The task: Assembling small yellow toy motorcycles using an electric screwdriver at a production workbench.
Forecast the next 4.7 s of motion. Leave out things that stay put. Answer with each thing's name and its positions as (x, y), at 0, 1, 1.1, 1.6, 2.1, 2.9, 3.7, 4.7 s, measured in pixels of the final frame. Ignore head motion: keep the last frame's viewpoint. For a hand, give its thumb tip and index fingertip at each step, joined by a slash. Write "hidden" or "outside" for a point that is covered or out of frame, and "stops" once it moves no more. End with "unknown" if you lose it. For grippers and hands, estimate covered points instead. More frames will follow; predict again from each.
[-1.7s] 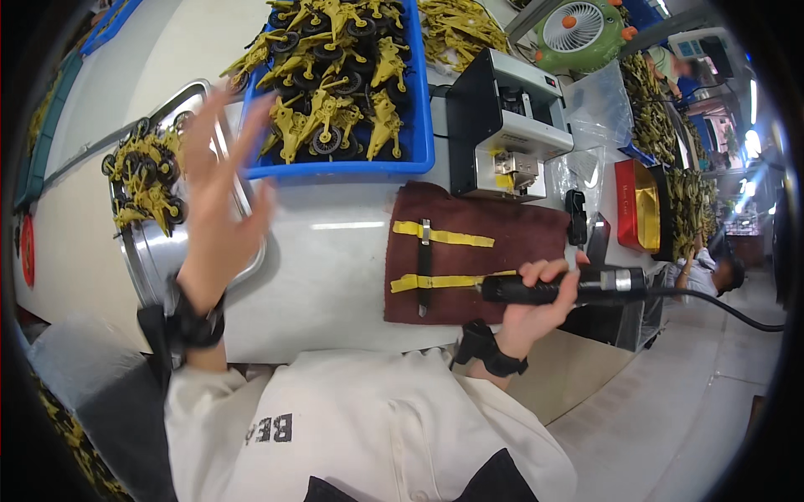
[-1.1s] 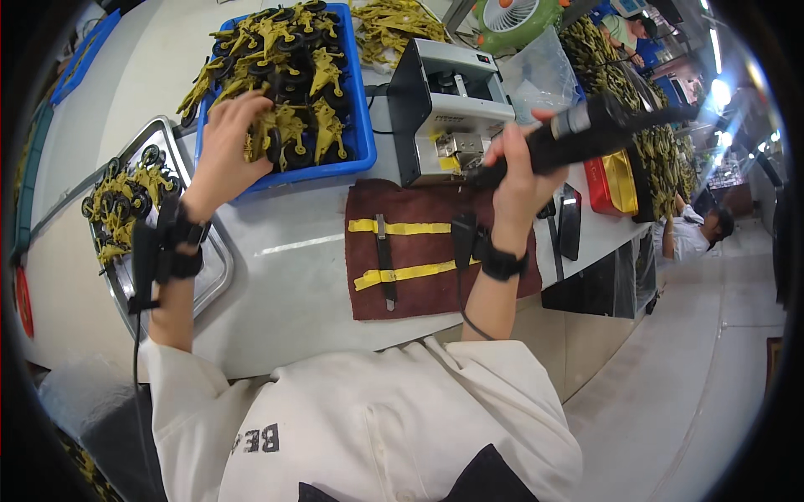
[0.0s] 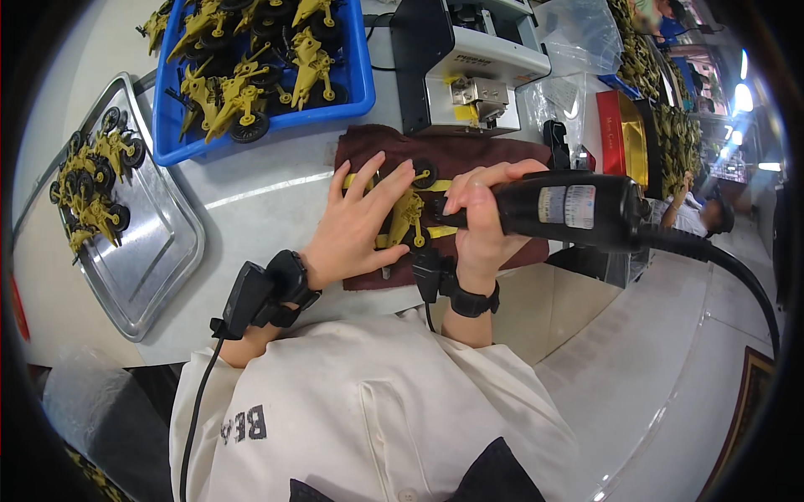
black electric screwdriver: (546, 208) (558, 223) (527, 188) (624, 154) (566, 181) (551, 159) (571, 153) (574, 237)
left hand: (398, 247)/(411, 175) (400, 243)/(398, 166) (399, 243)/(399, 166) (401, 245)/(409, 177) (399, 243)/(405, 180) (399, 245)/(404, 180) (399, 239)/(402, 171) (396, 250)/(408, 182)
right hand: (469, 186)/(509, 161) (466, 187)/(517, 143) (446, 168)/(491, 134) (589, 103)/(632, 94) (505, 149)/(551, 113) (501, 139)/(538, 114) (604, 187)/(561, 76) (619, 293)/(565, 171)

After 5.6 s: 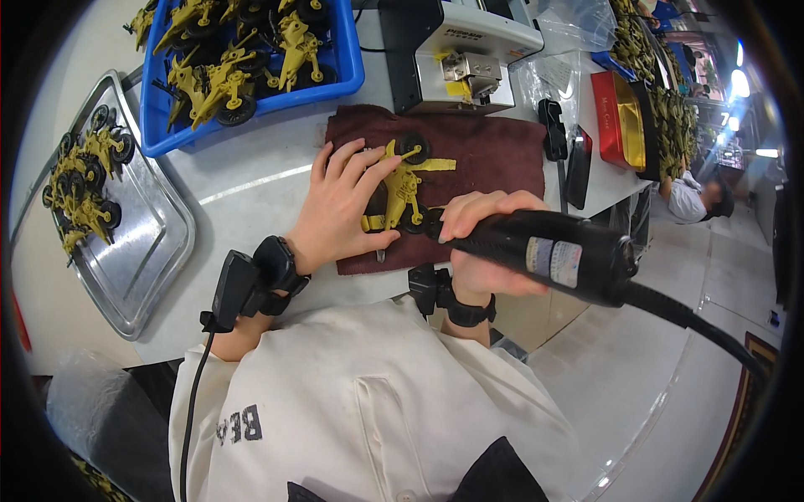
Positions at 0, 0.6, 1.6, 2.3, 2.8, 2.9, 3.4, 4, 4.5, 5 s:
black electric screwdriver: (534, 248) (587, 82) (542, 273) (485, 273) (578, 219) (559, 210) (544, 230) (548, 202) (558, 208) (645, 99)
yellow toy motorcycle: (401, 190) (401, 188) (401, 187) (401, 189) (234, 190) (128, 197) (93, 207) stops
yellow toy motorcycle: (142, 23) (142, 23) (142, 23) (142, 23) (142, 23) (142, 23) (142, 23) (142, 23) hidden (382, 208)
left hand: (388, 231)/(397, 159) (387, 229)/(396, 159) (387, 229)/(397, 160) (393, 228)/(400, 162) (228, 232)/(186, 162) (133, 225)/(96, 182) (217, 92)/(191, 32) unknown
right hand: (553, 312)/(506, 195) (631, 124)/(587, 51) (583, 336)/(536, 199) (451, 344)/(431, 200) (627, 244)/(603, 181) (604, 226)/(579, 179) (554, 248)/(556, 184) (567, 218)/(561, 162) (568, 224)/(557, 168) (674, 133)/(626, 45)

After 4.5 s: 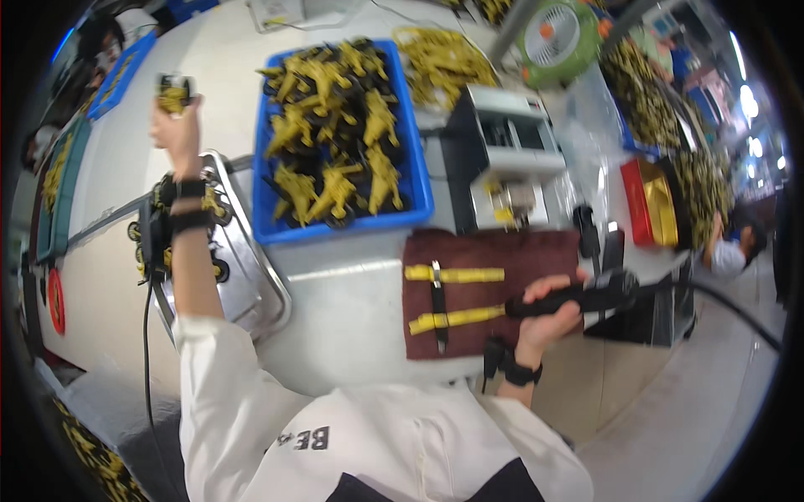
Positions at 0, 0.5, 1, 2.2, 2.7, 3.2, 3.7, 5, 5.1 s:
black electric screwdriver: (575, 297) (623, 208) (585, 314) (595, 179) (584, 313) (561, 306) (558, 301) (590, 204) (587, 215)
yellow toy motorcycle: (175, 95) (445, 302) (455, 295) stops
blue plastic bin of toy motorcycles: (337, 136) (337, 136) (337, 136) (337, 136) (337, 177) (338, 202) stops
left hand: (200, 96)/(166, 90) (449, 349)/(450, 267) (448, 324)/(454, 266) (421, 277)/(413, 229) (370, 265)/(360, 256) (450, 328)/(460, 280) (461, 319)/(453, 256) (460, 319)/(459, 268) (460, 319)/(459, 267)
right hand: (578, 310)/(578, 265) (637, 232)/(615, 161) (603, 359)/(585, 260) (606, 193)/(581, 146) (614, 345)/(587, 262) (576, 347)/(558, 246) (572, 346)/(555, 245) (609, 236)/(588, 169) (607, 244)/(582, 178)

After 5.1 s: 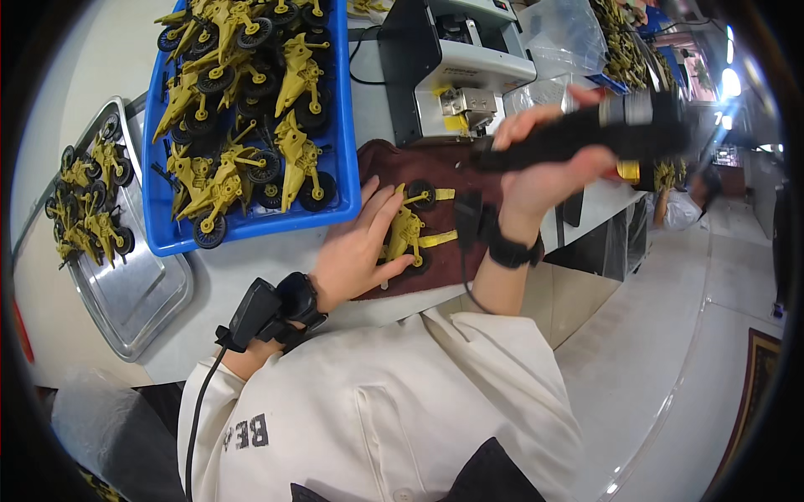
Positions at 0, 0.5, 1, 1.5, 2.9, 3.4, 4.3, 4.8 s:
black electric screwdriver: (584, 133) (558, 217) (547, 206) (589, 161) (533, 303) (582, 260) (596, 237) (582, 118)
left hand: (406, 256)/(402, 193) (405, 257)/(401, 194) (402, 254)/(399, 193) (404, 256)/(403, 196) (402, 270)/(403, 197) (393, 272)/(403, 195) stops
right hand: (620, 174)/(571, 88) (585, 274)/(561, 149) (565, 257)/(533, 153) (619, 203)/(577, 114) (531, 355)/(528, 251) (614, 310)/(605, 192) (630, 303)/(621, 160) (606, 146)/(566, 88)

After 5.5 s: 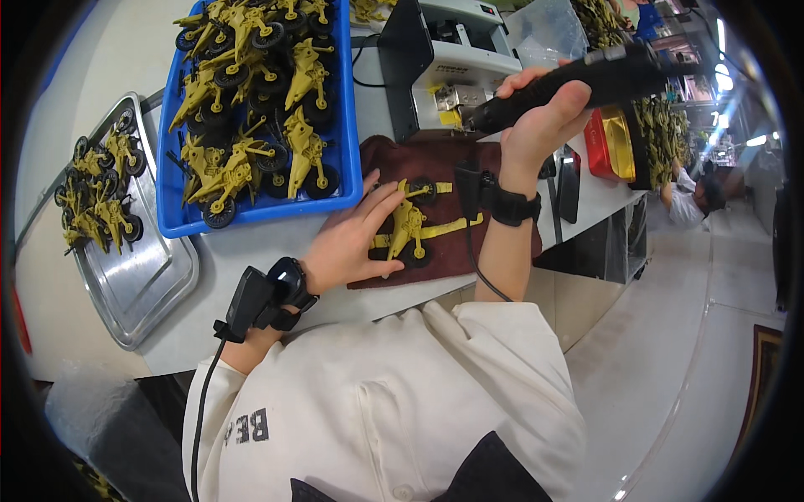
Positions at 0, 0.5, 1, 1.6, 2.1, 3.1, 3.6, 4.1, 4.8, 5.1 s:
black electric screwdriver: (565, 90) (517, 277) (494, 265) (556, 226) (605, 237) (579, 220) (585, 225) (581, 225) (581, 226) (587, 223)
yellow toy motorcycle: (406, 225) (407, 220) (407, 219) (404, 224) (396, 227) (363, 253) (126, 235) (113, 283) stops
yellow toy motorcycle: (232, 172) (232, 172) (232, 172) (232, 172) (232, 172) (232, 172) (232, 172) (234, 168) (394, 214) (412, 222)
left hand: (396, 266)/(402, 195) (393, 259)/(403, 193) (391, 257)/(403, 193) (396, 265)/(406, 196) (391, 265)/(400, 195) (352, 297)/(356, 219) (154, 262)/(94, 230) (238, 200)/(228, 149) (394, 258)/(401, 210) (390, 278)/(410, 235)
right hand: (596, 100)/(562, 63) (510, 332)/(518, 197) (475, 315)/(462, 206) (574, 216)/(556, 195) (605, 214)/(612, 204) (559, 202)/(584, 189) (569, 209)/(588, 199) stops

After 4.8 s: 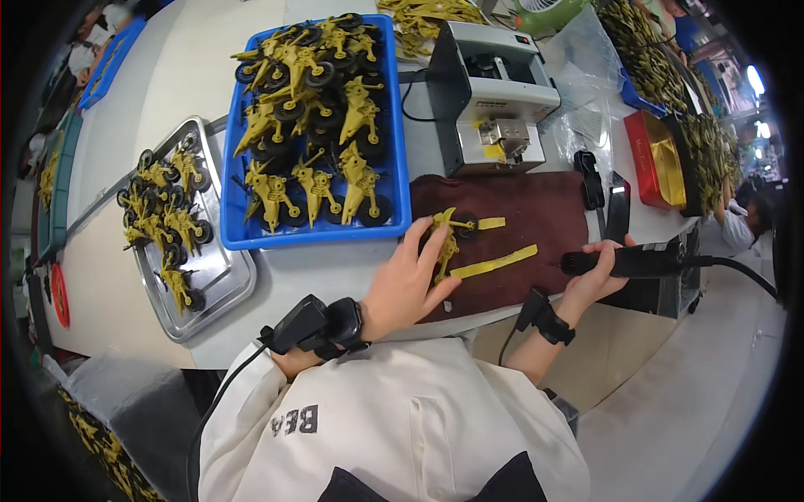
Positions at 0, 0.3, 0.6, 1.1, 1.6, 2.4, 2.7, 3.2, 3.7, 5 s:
black electric screwdriver: (624, 261) (631, 257) (631, 258) (630, 256) (635, 195) (590, 234) (585, 246) (569, 232) (560, 220) (565, 228)
yellow toy motorcycle: (443, 245) (460, 253) (465, 255) (465, 255) (463, 259) (462, 249) (466, 249) (464, 250) stops
blue plastic bin of toy motorcycles: (315, 128) (315, 128) (321, 131) (316, 134) (332, 144) stops
left hand: (441, 286)/(450, 241) (436, 304)/(457, 264) (382, 247)/(376, 203) (330, 254)/(304, 237) (460, 287)/(472, 244) (456, 285)/(460, 222) (456, 282)/(463, 224) (452, 285)/(464, 226) (453, 282)/(458, 222) (452, 283)/(455, 223)
right hand: (611, 243)/(628, 234) (613, 239)/(628, 231) (612, 240)/(630, 232) (612, 241)/(639, 236) (653, 205)/(640, 140) (580, 252)/(575, 171) (581, 263)/(574, 184) (551, 241)/(552, 182) (493, 229)/(519, 188) (488, 207)/(520, 175)

